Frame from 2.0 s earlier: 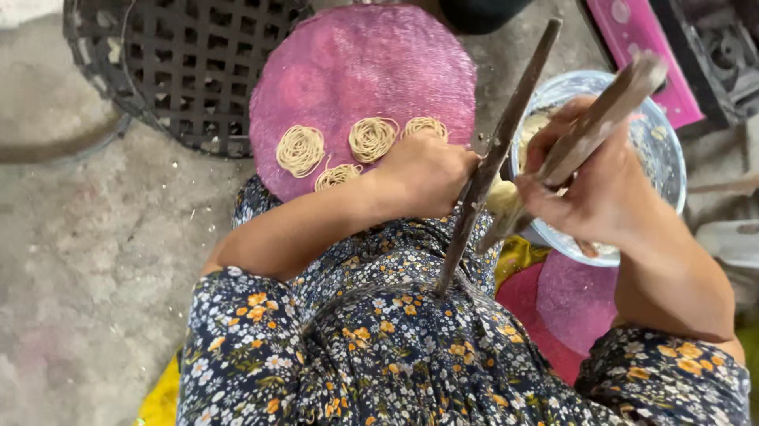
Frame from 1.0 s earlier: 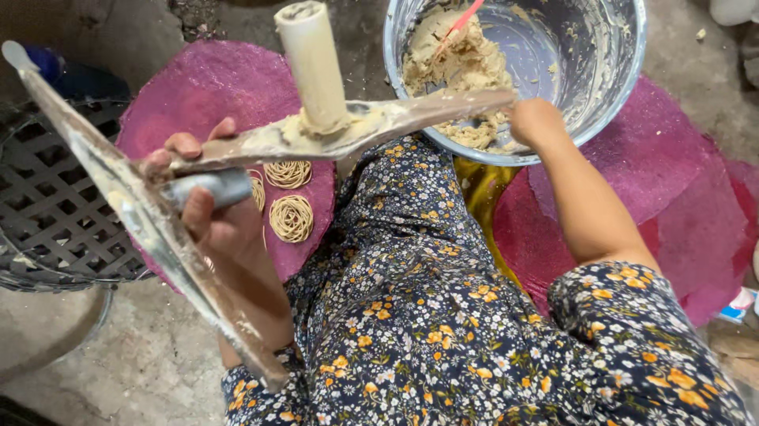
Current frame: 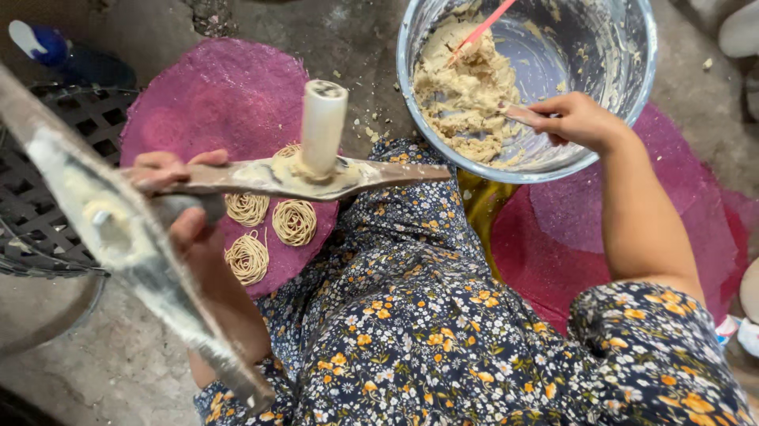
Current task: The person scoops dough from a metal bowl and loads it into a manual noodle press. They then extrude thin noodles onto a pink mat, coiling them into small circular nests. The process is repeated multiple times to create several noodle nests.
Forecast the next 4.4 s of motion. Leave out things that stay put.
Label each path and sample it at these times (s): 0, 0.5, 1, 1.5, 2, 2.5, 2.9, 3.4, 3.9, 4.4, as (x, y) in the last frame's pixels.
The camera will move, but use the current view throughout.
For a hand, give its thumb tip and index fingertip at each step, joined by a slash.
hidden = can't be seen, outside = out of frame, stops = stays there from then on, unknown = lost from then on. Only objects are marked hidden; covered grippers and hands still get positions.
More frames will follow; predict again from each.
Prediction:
wooden press half with metal barrel: (113, 231) (383, 106) (376, 97) (355, 95) (366, 99) (404, 73) (383, 66) (364, 64) (195, 92) (184, 202)
wooden press half with white plunger: (314, 174) (365, 165) (366, 176) (367, 182) (369, 170) (410, 139) (431, 117) (418, 116) (376, 152) (258, 136)
wooden-handled dough spatula: (519, 115) (525, 82) (492, 93) (500, 57) (498, 95) (421, 67) (463, 79) (454, 86) hidden hidden
left hand: (201, 208)/(155, 175) (387, 126)/(381, 87) (375, 113)/(360, 82) (363, 107)/(351, 82) (370, 115)/(354, 86) (395, 83)/(391, 65) (380, 70)/(370, 52) (367, 72)/(362, 64) (274, 106)/(257, 68) (220, 210)/(165, 158)
right hand: (531, 126)/(523, 113) (545, 108)/(522, 72) (443, 105)/(417, 85) (533, 65)/(533, 40) (428, 110)/(406, 102) (463, 120)/(464, 103) (473, 99)/(484, 84) (462, 106)/(469, 86) (469, 149)/(402, 119) (267, 207)/(258, 38)

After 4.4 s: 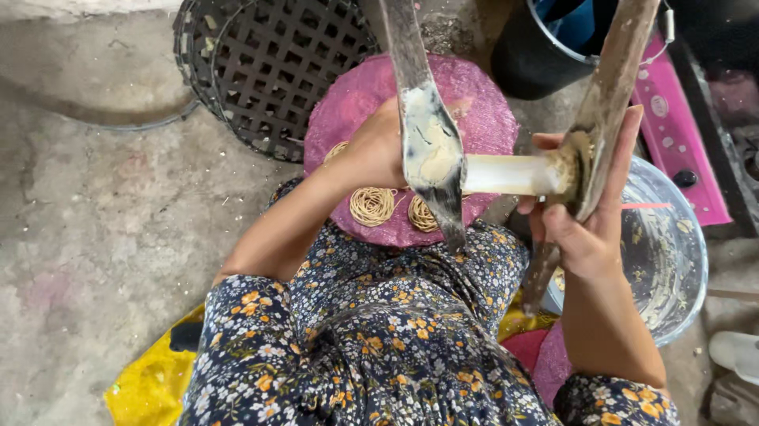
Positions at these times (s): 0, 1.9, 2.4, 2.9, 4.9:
wooden press half with metal barrel: (432, 154) (413, 90) (404, 92) (403, 118) (347, 53)
wooden press half with white plunger: (581, 172) (463, 82) (460, 91) (453, 116) (389, 38)
left hand: (444, 179)/(465, 122) (386, 64)/(381, 55) (386, 44)/(384, 47) unknown
right hand: (560, 215)/(633, 129) (494, 143)/(483, 143) (490, 158)/(487, 140) (493, 189)/(484, 154) (424, 87)/(433, 94)

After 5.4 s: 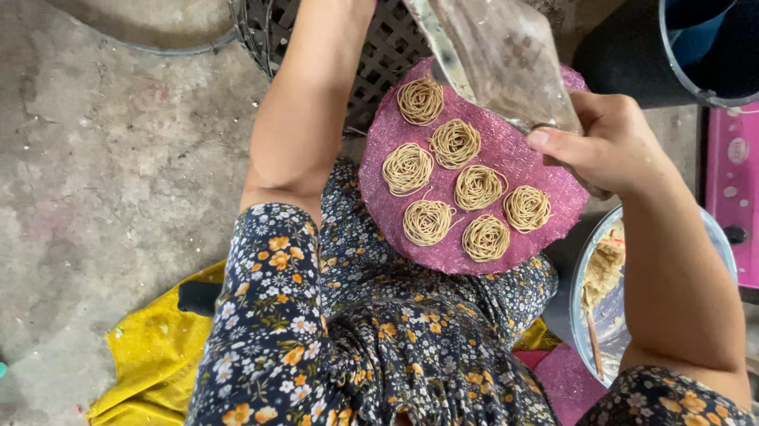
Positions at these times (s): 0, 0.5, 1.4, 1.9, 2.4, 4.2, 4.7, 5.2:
wooden press half with metal barrel: (448, 59) (452, 99) (587, 139) (641, 212) (644, 248) (491, 273) (497, 279) (483, 290)
wooden press half with white plunger: (504, 59) (502, 101) (633, 149) (692, 227) (692, 263) (524, 273) (539, 292) (527, 305)
round pink mat with noodle nests: (474, 162) (474, 162) (474, 162) (473, 165) (457, 179) (442, 213) stops
right hand: (536, 142)/(546, 127) (534, 180)/(533, 150) (620, 228)/(591, 212) (672, 307)/(616, 280) (666, 342)/(613, 308) (553, 337)/(530, 345) (578, 388)/(558, 375) (567, 402)/(555, 375)

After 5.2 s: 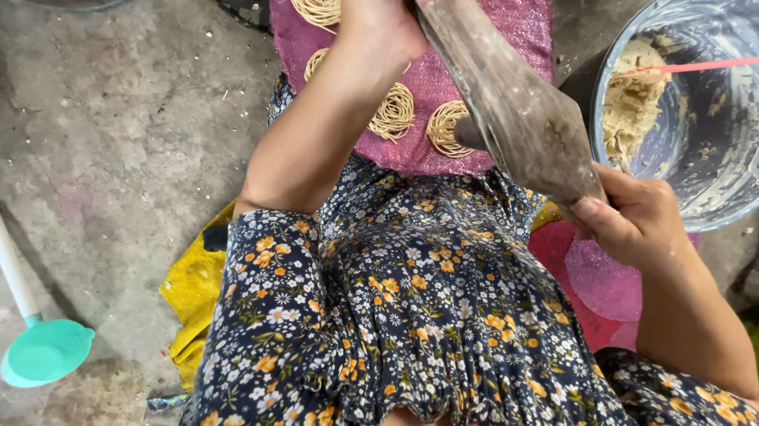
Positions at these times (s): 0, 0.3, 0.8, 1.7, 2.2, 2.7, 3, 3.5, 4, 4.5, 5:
wooden press half with metal barrel: (477, 124) (504, 140) (502, 134) (549, 34) (583, 135) (606, 67) outside outside outside outside (665, 44)
wooden press half with white plunger: (528, 124) (553, 143) (549, 139) (599, 46) (655, 129) outside (742, 40) outside (626, 9) (628, 45) (642, 14)
wooden-handled dough spatula: (625, 166) (625, 166) (625, 166) (625, 166) (625, 166) (625, 166) (638, 166) (654, 166) (640, 160) (615, 183) outside
left hand: (455, 35)/(444, 23) (494, 52)/(491, 48) (498, 106)/(502, 118) (565, 52)/outside (565, 133)/(575, 114) (610, 97)/(679, 64) outside outside outside outside (642, 82)/(681, 24)
right hand: (582, 200)/(570, 185) (599, 222)/(589, 210) (590, 212)/(583, 189) (636, 122)/(586, 104) (628, 140)/(673, 101) outside (724, 128)/outside (665, 194)/(665, 187) (654, 179)/(650, 166) (628, 183)/(626, 185) outside

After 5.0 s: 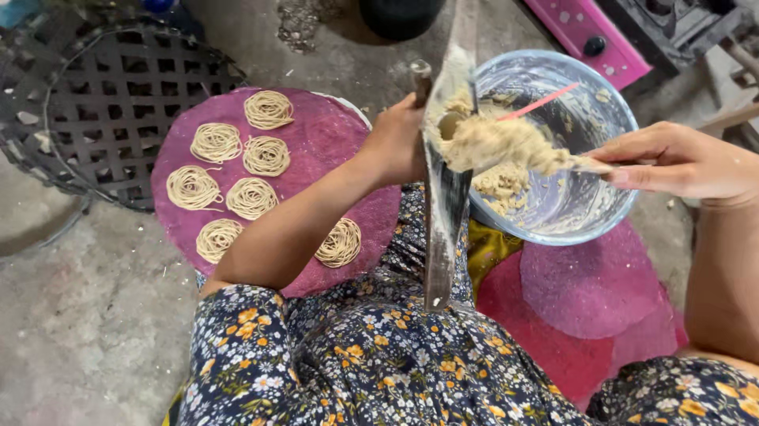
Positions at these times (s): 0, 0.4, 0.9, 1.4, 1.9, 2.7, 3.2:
wooden press half with metal barrel: (448, 130) (450, 127) (440, 111) (436, 110) (394, 76) (288, 74) (297, 192)
wooden press half with white plunger: (421, 118) (426, 146) (412, 117) (410, 131) (437, 136) (406, 151) (425, 173)
wooden-handled dough spatula: (581, 163) (553, 112) (581, 87) (533, 112) (482, 161) (557, 169) hidden
left hand: (449, 158)/(451, 114) (446, 142)/(445, 116) (432, 113)/(427, 95) (426, 118)/(422, 94) (410, 104)/(402, 89) (348, 99)/(345, 83) (319, 191)/(317, 136)
right hand: (623, 177)/(594, 159) (549, 127)/(549, 102) (616, 111)/(626, 83) (551, 121)/(561, 105) (500, 165)/(520, 153) (534, 169)/(563, 141) (438, 204)/(400, 152)

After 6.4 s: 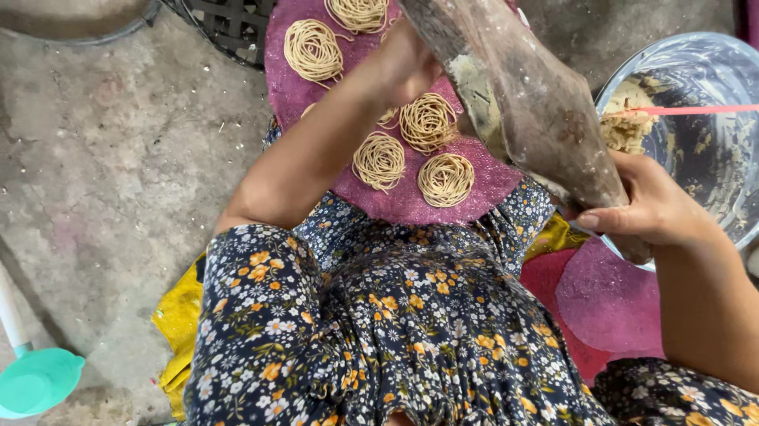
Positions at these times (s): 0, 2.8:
wooden press half with metal barrel: (477, 101) (521, 143)
wooden press half with white plunger: (540, 106) (584, 162)
left hand: (436, 10)/(484, 17) outside/(527, 24)
right hand: (588, 224)/(568, 183) (611, 259)/(602, 214)

